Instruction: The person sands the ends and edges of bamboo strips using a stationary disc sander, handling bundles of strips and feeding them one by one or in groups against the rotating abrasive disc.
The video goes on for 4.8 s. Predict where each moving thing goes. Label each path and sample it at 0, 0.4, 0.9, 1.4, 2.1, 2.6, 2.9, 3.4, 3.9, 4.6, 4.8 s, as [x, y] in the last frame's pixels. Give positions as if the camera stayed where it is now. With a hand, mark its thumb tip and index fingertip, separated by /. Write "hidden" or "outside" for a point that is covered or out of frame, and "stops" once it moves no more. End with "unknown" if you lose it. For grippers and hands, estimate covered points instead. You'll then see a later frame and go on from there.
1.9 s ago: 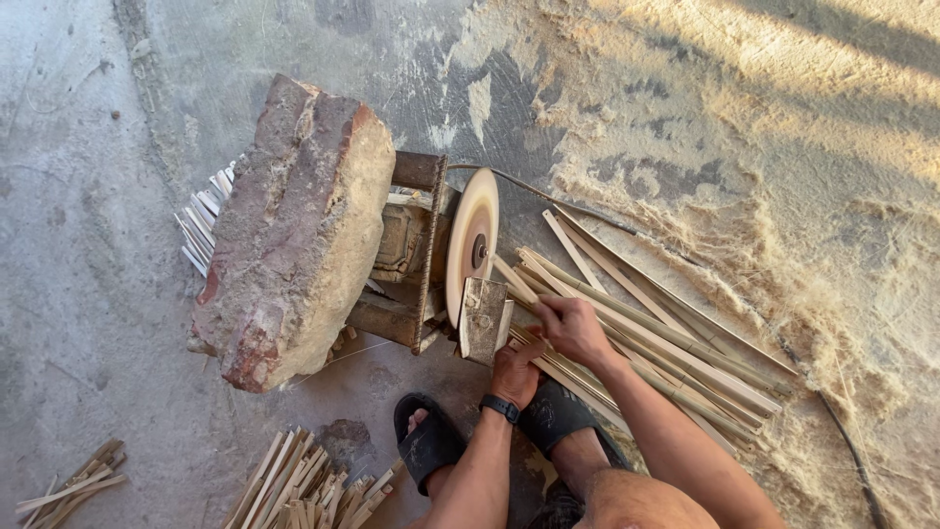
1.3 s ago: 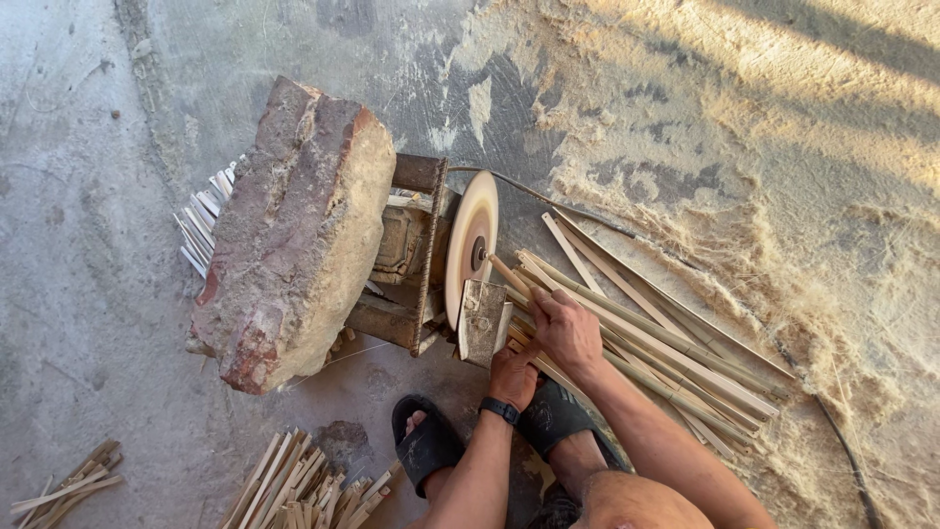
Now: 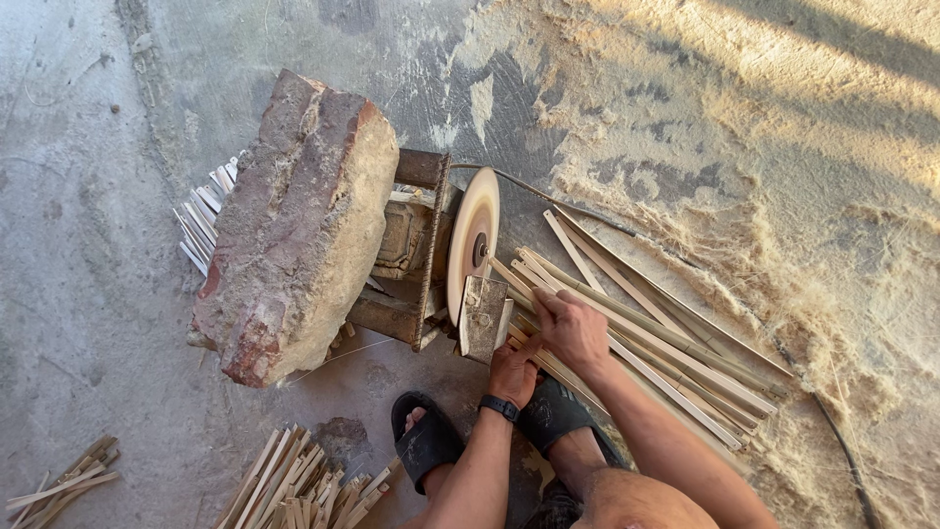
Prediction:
bamboo strip: hidden hidden hidden hidden hidden hidden hidden hidden [594, 375] [586, 351] [591, 343]
left hand: [538, 340]/[534, 323] [536, 339]/[533, 331] [544, 343]/[541, 331] [539, 339]/[539, 331] [543, 345]/[539, 329] [538, 339]/[538, 327] [537, 338]/[536, 329] [549, 344]/[551, 334] [539, 338]/[541, 328] [530, 332]/[536, 321] [530, 332]/[535, 320]
right hand: [534, 302]/[538, 293] [552, 320]/[550, 317] [526, 292]/[527, 285] [543, 314]/[551, 297] [532, 298]/[531, 292] [548, 304]/[554, 285] [559, 331]/[558, 329] [531, 296]/[533, 285] [556, 312]/[561, 290] [529, 299]/[525, 293] [527, 291]/[531, 287]

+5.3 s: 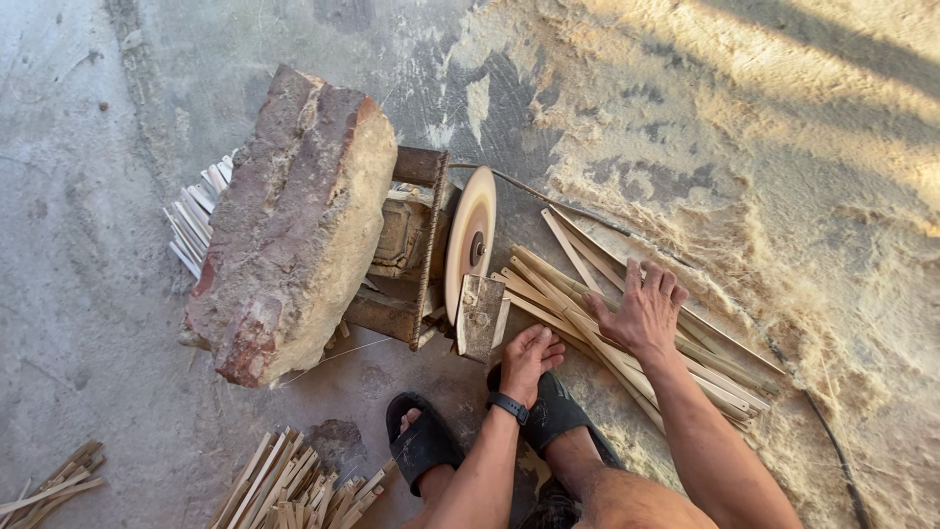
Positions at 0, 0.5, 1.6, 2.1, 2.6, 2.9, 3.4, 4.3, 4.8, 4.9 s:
bundle of pale bamboo strips: [634, 341] [637, 344] [500, 445] [74, 414] [221, 303] [187, 334] hidden hidden hidden hidden
left hand: [546, 331]/[544, 325] [576, 324]/[580, 324] [556, 502]/[552, 448] [165, 462]/[157, 443] [276, 325]/[226, 327] [250, 430]/[198, 444] outside outside outside outside
right hand: [586, 300]/[631, 259] [587, 332]/[615, 305] [433, 518]/[420, 434] [343, 413]/[347, 399] [467, 356]/[475, 350] [390, 448]/[395, 435] [427, 517]/[419, 495] [360, 497]/[352, 472] [327, 510]/[314, 480] [321, 509]/[306, 479]

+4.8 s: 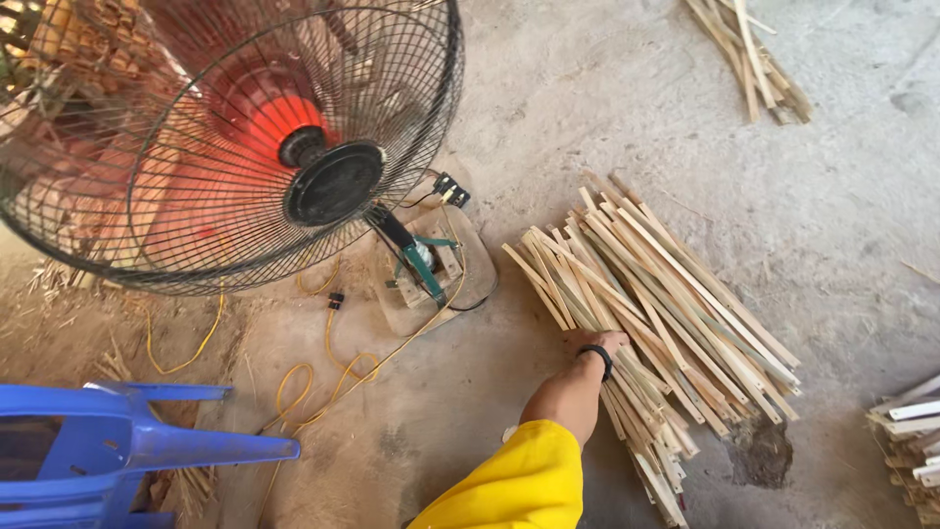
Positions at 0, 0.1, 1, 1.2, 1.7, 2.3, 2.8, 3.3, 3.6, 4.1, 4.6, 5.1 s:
large bundle of bamboo strips: [602, 353] [600, 356] [598, 426] [584, 430] [592, 431] [608, 409] [675, 417] outside outside outside outside outside
left hand: [629, 335]/[584, 345] [619, 342]/[597, 352] [626, 439]/[604, 431] [636, 449]/[623, 437] [627, 437]/[643, 440] [629, 447]/[653, 443] [695, 456]/[712, 445] outside outside outside outside outside
right hand: [749, 499]/[785, 484] [755, 497]/[794, 481] [641, 464]/[682, 429] [600, 480]/[640, 441] [619, 491]/[600, 469] [684, 492]/[685, 443] outside/[750, 492] outside outside outside outside outside

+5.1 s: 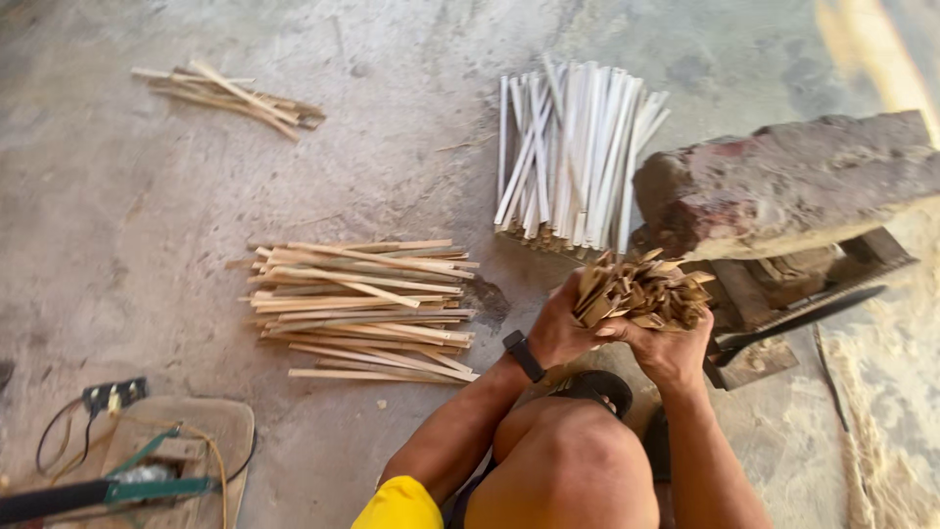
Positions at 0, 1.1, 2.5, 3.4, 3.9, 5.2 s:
large bundle of bamboo strips: [639, 298] outside [768, 513] [647, 474] stops
small bundle of bamboo strips: hidden hidden hidden [747, 507] outside outside
left hand: [630, 340]/[608, 272] outside outside outside/[599, 526] outside/[601, 514] [743, 516]/[733, 500]
right hand: [603, 325]/[631, 278] outside [796, 464]/[796, 482] [727, 480]/[739, 493] outside outside

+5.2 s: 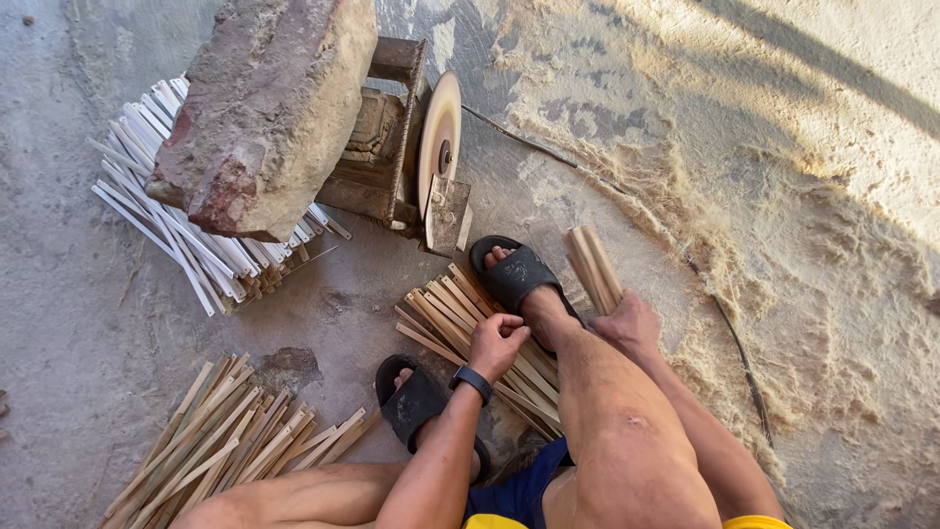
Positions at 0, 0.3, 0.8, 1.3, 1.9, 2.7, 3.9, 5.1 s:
small bundle of bamboo strips: [614, 309] [662, 300] [740, 274] [600, 256] [560, 269] [562, 278] [554, 286] [551, 306]
bamboo strip: hidden hidden hidden hidden hidden [579, 246] [529, 260] [590, 233]
left hand: [526, 329]/[518, 322] [563, 297]/[546, 263] [756, 307]/[735, 227] [575, 181]/[560, 173] [502, 221]/[507, 225] [498, 221]/[499, 221] [497, 235]/[498, 231] [498, 237]/[504, 239]
right hand: [595, 322]/[620, 306] [641, 312]/[655, 280] [639, 279]/[640, 237] [592, 289]/[599, 259] [532, 221]/[531, 222] [538, 178]/[535, 179] [485, 175]/[484, 169] [507, 194]/[498, 202]

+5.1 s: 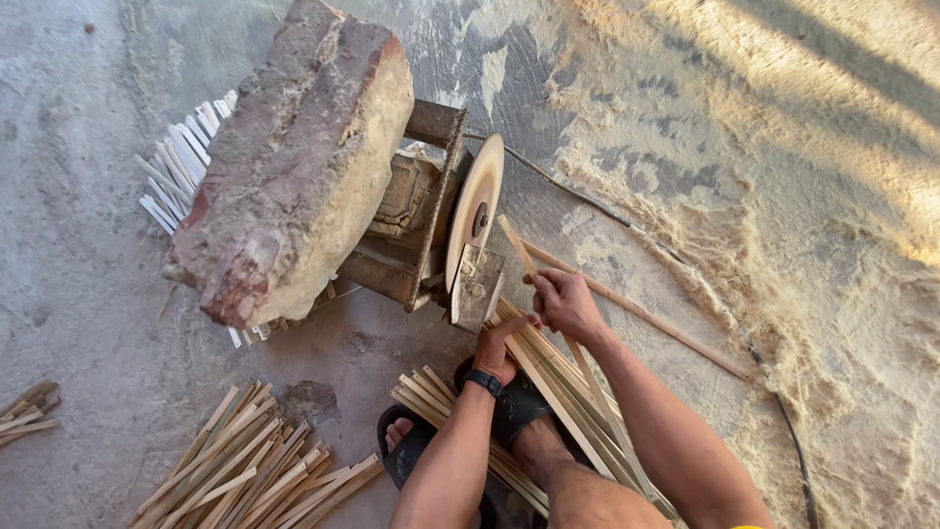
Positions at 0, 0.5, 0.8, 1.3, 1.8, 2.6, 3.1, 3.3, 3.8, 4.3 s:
small bundle of bamboo strips: [573, 404] [564, 374] [562, 373] [568, 379] stops
bamboo strip: [570, 338] [568, 314] [567, 315] [616, 330] stops
bamboo strip: hidden hidden hidden [574, 348] [590, 324] [568, 309] hidden hidden hidden hidden
bamboo strip: hidden hidden hidden hidden hidden hidden [569, 325] [556, 316] [566, 301] [610, 308]
left hand: [523, 320]/[530, 320] [515, 306]/[520, 301] stops
right hand: [536, 281]/[526, 285] [523, 268]/[526, 271] [522, 269]/[524, 260] [538, 314]/[540, 313] [541, 283]/[539, 278] [517, 252]/[518, 240] [532, 280]/[529, 280] [518, 264]/[512, 262] [519, 256]/[522, 243] [533, 300]/[540, 296]

